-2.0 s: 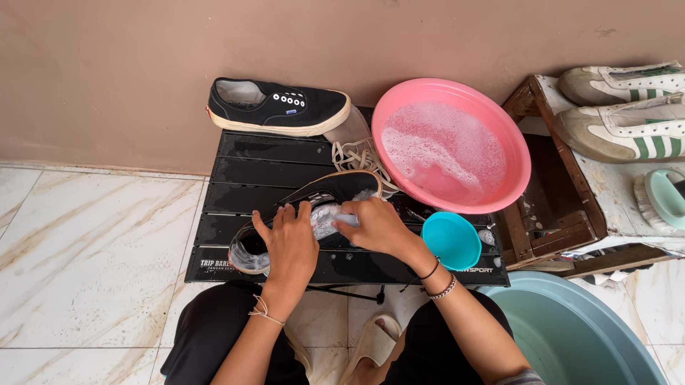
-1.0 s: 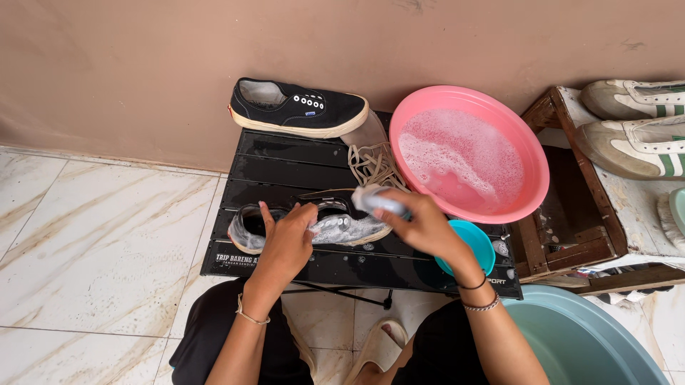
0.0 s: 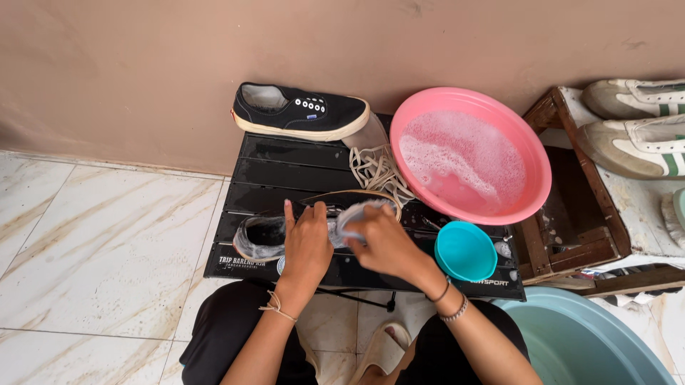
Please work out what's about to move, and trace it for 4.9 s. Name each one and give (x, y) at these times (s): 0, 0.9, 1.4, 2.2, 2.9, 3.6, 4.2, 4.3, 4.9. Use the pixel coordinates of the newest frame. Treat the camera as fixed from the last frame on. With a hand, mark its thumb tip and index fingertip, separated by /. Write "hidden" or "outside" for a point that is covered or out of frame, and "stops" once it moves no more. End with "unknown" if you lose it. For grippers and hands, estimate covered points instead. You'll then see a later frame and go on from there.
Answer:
pale blue scrub brush: (361, 219) (381, 220) (374, 221) (345, 234) (348, 233) (351, 217) (348, 207) (355, 206) (363, 235)
left hand: (319, 231)/(323, 210) (321, 230)/(322, 212) (323, 227)/(325, 210) (319, 232)/(315, 224) (320, 230)/(316, 227) (321, 232)/(308, 214) (331, 236)/(311, 210) (328, 235)/(320, 201) (325, 233)/(320, 212)
right hand: (346, 243)/(345, 242) (374, 228)/(376, 225) (362, 232)/(360, 228) (335, 258)/(333, 259) (339, 254)/(340, 256) (342, 216)/(344, 223) (340, 210)/(347, 211) (347, 209)/(349, 212) (355, 241)/(358, 243)

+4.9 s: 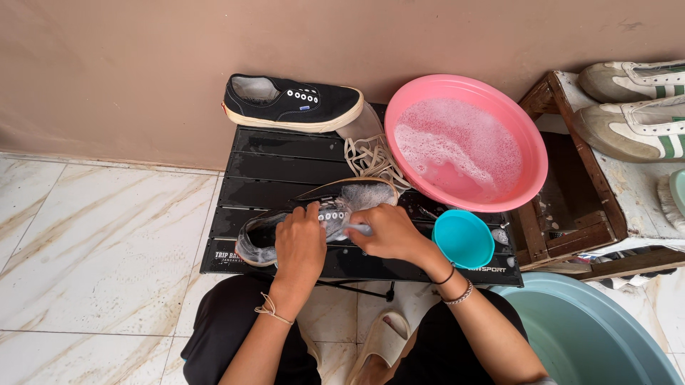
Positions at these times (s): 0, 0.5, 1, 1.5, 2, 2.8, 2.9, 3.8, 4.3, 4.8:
soapy black canvas sneaker: (317, 222) (316, 222) (334, 217) (338, 216) (335, 215) (359, 226) (358, 228) (346, 223) (330, 222) (330, 221)
pale blue scrub brush: (359, 227) (381, 208) (371, 192) (352, 220) (358, 206) (438, 165) (441, 167) (374, 196) (361, 191) (355, 206)
left hand: (321, 226)/(315, 205) (302, 253)/(297, 196) (350, 252)/(313, 230) (345, 249)/(312, 219) (347, 242)/(312, 219) (368, 255)/(328, 219) (337, 230)/(312, 220) (339, 222)/(323, 212) (322, 217)/(315, 202) (319, 215)/(315, 204)
right hand: (350, 233)/(354, 236) (373, 208)/(379, 211) (357, 214)/(372, 225) (349, 247)/(363, 250) (350, 229)/(362, 231) (420, 162)/(428, 165) (427, 166)/(438, 166) (369, 210)/(369, 200) (349, 208)/(350, 206) (341, 230)/(346, 235)

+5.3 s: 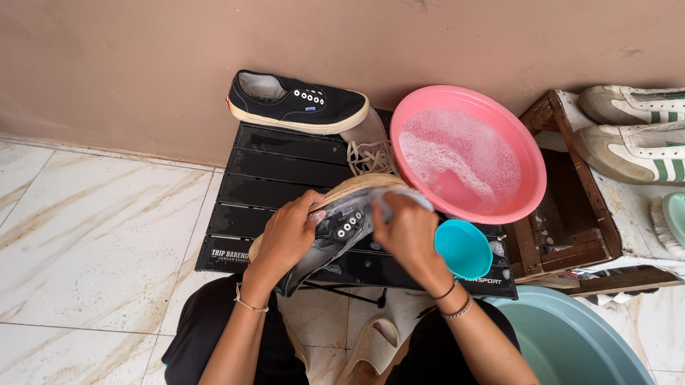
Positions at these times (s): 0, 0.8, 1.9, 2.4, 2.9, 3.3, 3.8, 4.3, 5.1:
soapy black canvas sneaker: (330, 229) (333, 220) (333, 220) (333, 228) (337, 222) (339, 228) (340, 230) (338, 231) (344, 229)
pale blue scrub brush: (400, 200) (406, 190) (394, 181) (402, 208) (371, 207) (355, 227) (381, 216) (361, 231) (393, 210)
left hand: (320, 216)/(325, 203) (309, 211)/(311, 199) (312, 215)/(316, 203) (335, 216)/(351, 206) (316, 235)/(326, 187) (328, 245)/(332, 192) (334, 248)/(336, 190) (332, 252)/(334, 201) (336, 248)/(337, 206)
right hand: (375, 205)/(381, 200) (392, 188)/(397, 185) (374, 197)/(380, 198) (385, 205)/(389, 209) (348, 225)/(358, 233) (343, 253)/(349, 258) (366, 224)/(378, 234) (348, 257)/(363, 263) (375, 222)/(387, 226)

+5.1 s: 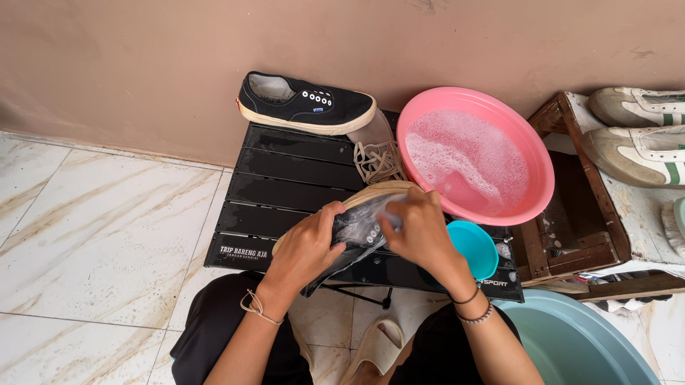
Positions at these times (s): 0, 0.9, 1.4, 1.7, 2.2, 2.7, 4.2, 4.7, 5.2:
soapy black canvas sneaker: (348, 229) (353, 223) (345, 220) (345, 218) (343, 220) (342, 220) (343, 212) (322, 193) (333, 198)
pale blue scrub brush: (397, 211) (432, 186) (449, 190) (418, 188) (379, 228) (377, 228) (378, 229) (373, 253) (367, 226)
left hand: (339, 247)/(341, 206) (328, 231)/(325, 199) (315, 223)/(309, 205) (319, 229)/(311, 205) (319, 232)/(311, 207) (318, 231)/(312, 207) (305, 201)/(308, 192) (288, 201)/(299, 190) (339, 231)/(329, 203)
right hand: (378, 222)/(390, 226) (430, 176)/(432, 184) (439, 191)/(446, 191) (405, 198)/(408, 197) (357, 252)/(363, 249) (359, 254)/(362, 246) (372, 230)/(385, 232) (353, 224)/(364, 196) (378, 206)/(375, 191)

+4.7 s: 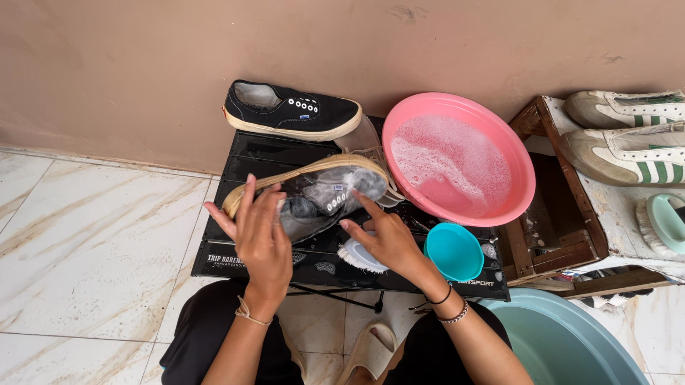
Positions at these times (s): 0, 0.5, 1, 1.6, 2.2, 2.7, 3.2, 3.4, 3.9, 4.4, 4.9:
soapy black canvas sneaker: (309, 197) (321, 202) (305, 195) (317, 200) (321, 202) (325, 204) (332, 204) (328, 203) stops
pale blue scrub brush: (362, 255) (356, 228) (361, 238) (376, 195) (361, 196) (359, 207) (376, 181) (369, 193) (368, 186) (342, 228) (358, 205)
left hand: (276, 205)/(286, 194) (326, 234)/(316, 206) (272, 200)/(252, 205) (322, 225)/(281, 216) (320, 237)/(286, 222) (322, 244)/(290, 226) (332, 249)/(298, 227) (329, 233)/(294, 225) (320, 228)/(292, 224) (310, 224)/(288, 220) (320, 228)/(294, 224)
right hand: (341, 227)/(352, 198) (366, 208)/(362, 194) (350, 217)/(358, 207) (372, 214)/(372, 214) (355, 206)/(354, 200) (358, 215)/(360, 218) (367, 190)/(368, 187) (367, 197)/(370, 200) (358, 192)/(363, 193) (337, 249)/(353, 256) (342, 223)/(359, 231)

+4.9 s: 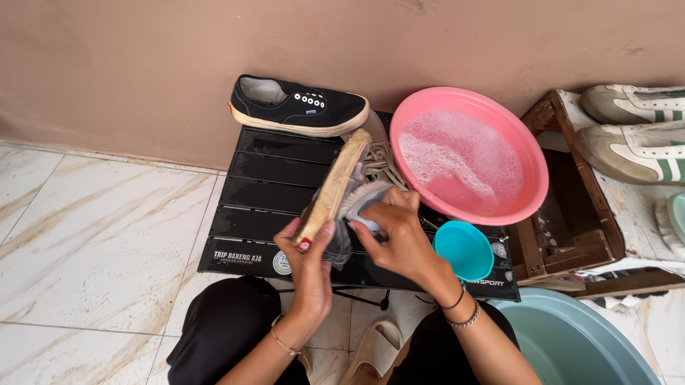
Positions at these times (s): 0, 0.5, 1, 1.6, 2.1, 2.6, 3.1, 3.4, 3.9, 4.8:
pale blue scrub brush: (367, 205) (346, 251) (367, 208) (363, 206) (366, 225) (413, 188) (442, 182) (396, 213) (388, 234) (382, 260)
left hand: (329, 228)/(302, 223) (324, 231)/(305, 226) (326, 230)/(309, 227) (324, 228)/(311, 230) (340, 239)/(346, 234) (370, 250)/(404, 303) (381, 248)/(358, 248) (360, 220)/(346, 231) (360, 220)/(352, 234) (359, 229)/(352, 227)
right hand: (351, 224)/(369, 232) (333, 282)/(356, 285) (348, 231)/(363, 235) (352, 225)/(362, 225) (350, 227)/(376, 237) (417, 175)/(416, 187) (437, 183)/(434, 180) (392, 227)/(394, 226) (378, 246)/(388, 247) (380, 286)/(378, 280)

